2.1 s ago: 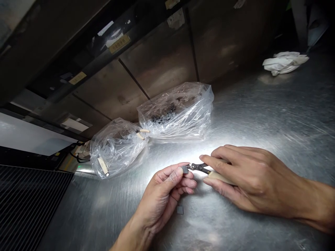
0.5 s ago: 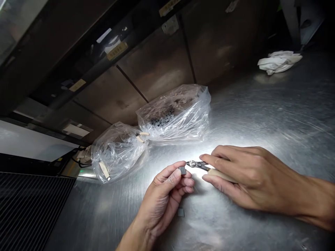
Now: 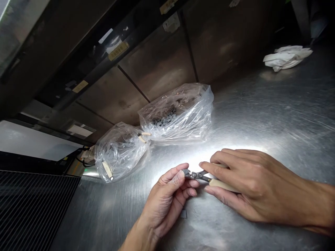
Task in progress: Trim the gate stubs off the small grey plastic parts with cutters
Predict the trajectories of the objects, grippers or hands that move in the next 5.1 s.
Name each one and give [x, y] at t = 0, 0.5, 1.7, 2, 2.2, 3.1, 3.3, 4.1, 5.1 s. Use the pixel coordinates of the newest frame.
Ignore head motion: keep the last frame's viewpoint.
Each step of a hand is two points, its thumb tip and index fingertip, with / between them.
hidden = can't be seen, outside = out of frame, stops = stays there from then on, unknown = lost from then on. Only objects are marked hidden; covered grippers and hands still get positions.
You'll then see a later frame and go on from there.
cream-handled cutters: [210, 180] [211, 181] [211, 171] [213, 178] [213, 178] [212, 180] [212, 180] [213, 167] [212, 170]
left hand: [188, 173]/[187, 166] [189, 175]/[189, 168] [188, 174]/[187, 167] [188, 172]/[188, 165] [188, 172]/[189, 167] [189, 174]/[189, 168] [188, 174]/[189, 169] [189, 176]/[187, 167] [167, 116]/[165, 115]
right hand: [210, 184]/[206, 175] [210, 184]/[207, 176] [211, 178]/[209, 173] [212, 181]/[206, 171] [212, 182]/[207, 172] [212, 186]/[208, 177] [212, 186]/[208, 177] [212, 172]/[208, 163] [213, 173]/[213, 171]

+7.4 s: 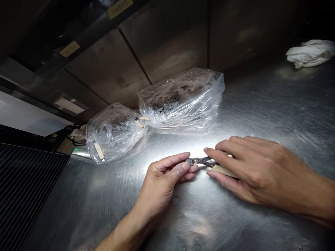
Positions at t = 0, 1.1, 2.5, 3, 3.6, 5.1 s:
left hand: [194, 161]/[190, 153] [195, 165]/[192, 158] [198, 166]/[193, 158] [199, 168]/[193, 160] [193, 166]/[186, 157] [197, 166]/[192, 160]
right hand: [213, 168]/[209, 158] [216, 169]/[212, 162] [214, 171]/[211, 163] [215, 172]/[211, 165] [217, 166]/[213, 158] [217, 171]/[210, 163]

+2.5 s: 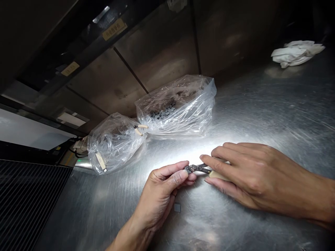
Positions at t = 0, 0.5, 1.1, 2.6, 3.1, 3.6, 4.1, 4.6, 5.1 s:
cream-handled cutters: [210, 172] [210, 172] [213, 167] [213, 172] [211, 176] [211, 176] [212, 176] [213, 164] [213, 170]
left hand: [194, 171]/[190, 163] [195, 173]/[191, 165] [189, 171]/[183, 162] [193, 170]/[189, 165] [189, 171]/[186, 164] stops
right hand: [210, 175]/[208, 167] [211, 176]/[208, 168] [213, 169]/[209, 161] [214, 175]/[208, 166] [212, 179]/[209, 172] [212, 180]/[209, 174] [213, 181]/[208, 174] [212, 168]/[208, 160] [212, 173]/[208, 165]

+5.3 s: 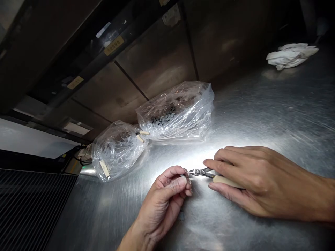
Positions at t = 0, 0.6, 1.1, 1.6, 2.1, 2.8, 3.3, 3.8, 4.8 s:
cream-handled cutters: [214, 176] [212, 177] [211, 175] [211, 175] [211, 176] [212, 178] [212, 178] [214, 163] [212, 172]
left hand: [190, 181]/[184, 172] [193, 180]/[186, 172] [192, 178]/[188, 171] [192, 179]/[188, 169] [192, 178]/[189, 169] [191, 178]/[189, 170] [192, 178]/[190, 171] [190, 177]/[188, 167] [178, 198]/[177, 188]
right hand: [214, 180]/[211, 173] [213, 180]/[209, 170] [213, 178]/[206, 167] [213, 179]/[207, 168] [213, 179]/[210, 171] [212, 182]/[210, 174] [213, 183]/[214, 178] [215, 168]/[215, 163] [214, 174]/[216, 171]

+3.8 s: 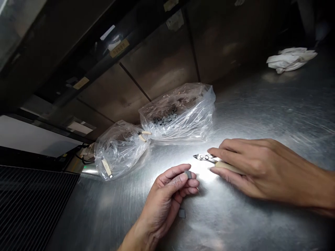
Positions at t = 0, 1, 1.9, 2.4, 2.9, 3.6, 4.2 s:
cream-handled cutters: [216, 162] [213, 171] [213, 167] [212, 171] [208, 174] stops
small grey plastic part: hidden [177, 187] [181, 171] [184, 171] [187, 172] [188, 174] [188, 176]
left hand: [192, 174]/[190, 166] [180, 196]/[179, 187] [185, 171]/[183, 168] [187, 172]/[186, 166] [190, 173]/[189, 165] [192, 175]/[190, 166] [193, 175]/[191, 169]
right hand: [216, 167]/[216, 163] [215, 173]/[217, 171] [212, 172]/[205, 159] [212, 174]/[205, 163] [208, 178]/[204, 164] [207, 179]/[204, 167] [209, 180]/[206, 169]

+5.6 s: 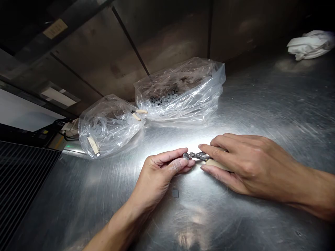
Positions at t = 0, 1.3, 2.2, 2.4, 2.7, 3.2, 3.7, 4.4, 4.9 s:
right hand: [206, 163]/[204, 152] [210, 160]/[208, 151] [207, 166]/[204, 156] [208, 167]/[206, 157] [208, 168]/[206, 157] [208, 168]/[211, 161] [209, 168]/[212, 164] [211, 163]/[208, 154] [210, 166]/[208, 155]

